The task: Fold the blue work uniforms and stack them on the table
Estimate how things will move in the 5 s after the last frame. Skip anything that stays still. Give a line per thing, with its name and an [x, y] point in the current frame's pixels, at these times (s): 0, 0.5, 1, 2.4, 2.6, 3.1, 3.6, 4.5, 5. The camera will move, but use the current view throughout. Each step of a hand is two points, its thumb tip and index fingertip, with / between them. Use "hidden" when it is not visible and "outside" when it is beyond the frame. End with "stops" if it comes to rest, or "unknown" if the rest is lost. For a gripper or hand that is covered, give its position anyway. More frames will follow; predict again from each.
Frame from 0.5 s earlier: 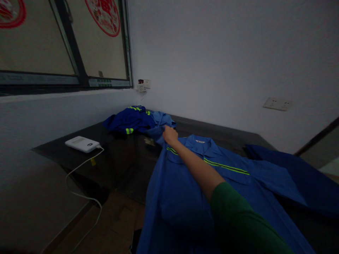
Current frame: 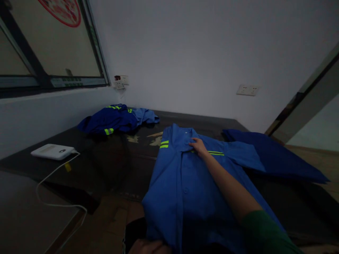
light blue short-sleeved work shirt with yellow stripes: [199, 176] [200, 178] [196, 179] [195, 174] [196, 175] [196, 175] [194, 175] [192, 176] [192, 163]
right hand: [189, 143]/[189, 139] [194, 142]/[189, 136] [191, 145]/[191, 140] [191, 141]/[188, 139] [197, 140]/[194, 135] [203, 150]/[200, 146] [195, 150]/[194, 144] [207, 136]/[208, 136] [205, 128]/[206, 128]

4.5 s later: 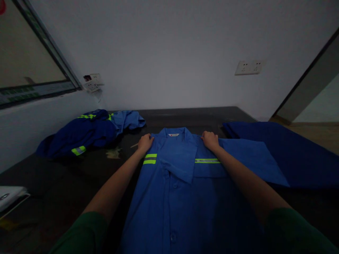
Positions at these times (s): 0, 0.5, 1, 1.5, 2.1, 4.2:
light blue short-sleeved work shirt with yellow stripes: [188, 194] [187, 174] [189, 180] [188, 187] [189, 189] [191, 210]
left hand: [153, 137]/[152, 139] [156, 128]/[155, 128] [165, 155]/[165, 153] [172, 156]/[166, 156] [169, 156]/[169, 155] outside
right hand: [202, 137]/[204, 137] [200, 126]/[201, 126] [182, 133]/[180, 133] [177, 146]/[172, 144] [174, 165]/[171, 156] [168, 164]/[167, 156]

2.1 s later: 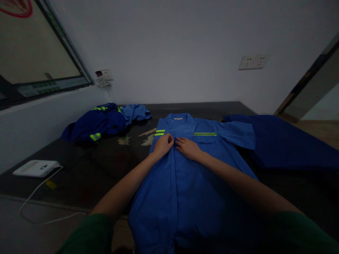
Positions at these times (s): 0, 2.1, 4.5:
light blue short-sleeved work shirt with yellow stripes: [190, 168] [190, 181] [191, 180]
left hand: [173, 141]/[173, 140] outside/[135, 249] [137, 246]/[132, 240]

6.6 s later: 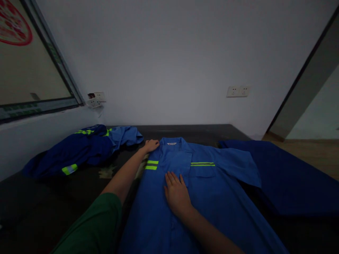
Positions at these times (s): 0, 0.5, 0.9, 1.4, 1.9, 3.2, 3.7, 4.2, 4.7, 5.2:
light blue short-sleeved work shirt with yellow stripes: [186, 201] [185, 200] [185, 206] [188, 219] [189, 223] [184, 230] [170, 252] [168, 228] [169, 212] [170, 198]
left hand: [159, 144]/[160, 145] [157, 144]/[156, 147] [163, 157]/[164, 152] [166, 165]/[166, 157] [177, 173]/[177, 161] [198, 143]/[193, 133] [153, 172]/[157, 164] [152, 175]/[154, 164] [164, 182]/[171, 170] [161, 177]/[169, 168]
right hand: [165, 185]/[165, 174] [164, 185]/[163, 174] [171, 185]/[165, 174] [172, 188]/[165, 177] outside unknown

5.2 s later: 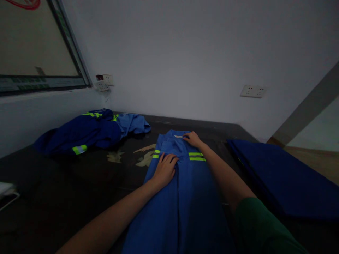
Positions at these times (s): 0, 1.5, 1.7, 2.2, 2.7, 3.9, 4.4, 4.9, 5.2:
light blue short-sleeved work shirt with yellow stripes: [177, 187] [179, 191] [178, 192] [178, 196] [178, 196] [178, 190] [178, 199] [184, 232] [181, 220]
left hand: [171, 168]/[180, 160] [170, 161]/[174, 158] [171, 166]/[175, 163] [176, 169]/[176, 168] [178, 171]/[177, 174] [181, 177]/[185, 165] [183, 180]/[185, 166] outside outside
right hand: [184, 138]/[184, 137] [182, 164]/[179, 164] [180, 165]/[179, 166] [180, 165]/[177, 162] [178, 163]/[179, 163] [183, 143]/[183, 139] [189, 180]/[185, 168] outside outside

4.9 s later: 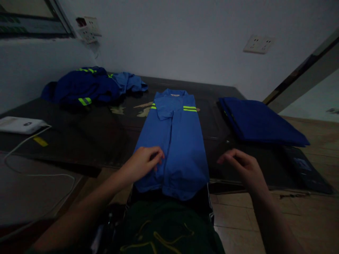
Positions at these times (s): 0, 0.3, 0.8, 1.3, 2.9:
light blue short-sleeved work shirt with yellow stripes: [172, 133] [172, 138] [172, 140] [172, 138] [171, 144]
left hand: [163, 155]/[165, 159] [168, 194]/[167, 185] [175, 187]/[177, 194] [174, 189]/[174, 193] [138, 195]/[133, 184]
right hand: [223, 155]/[220, 163] [202, 192]/[200, 184] [202, 187]/[198, 182] [197, 188]/[193, 183] [206, 206]/[206, 191]

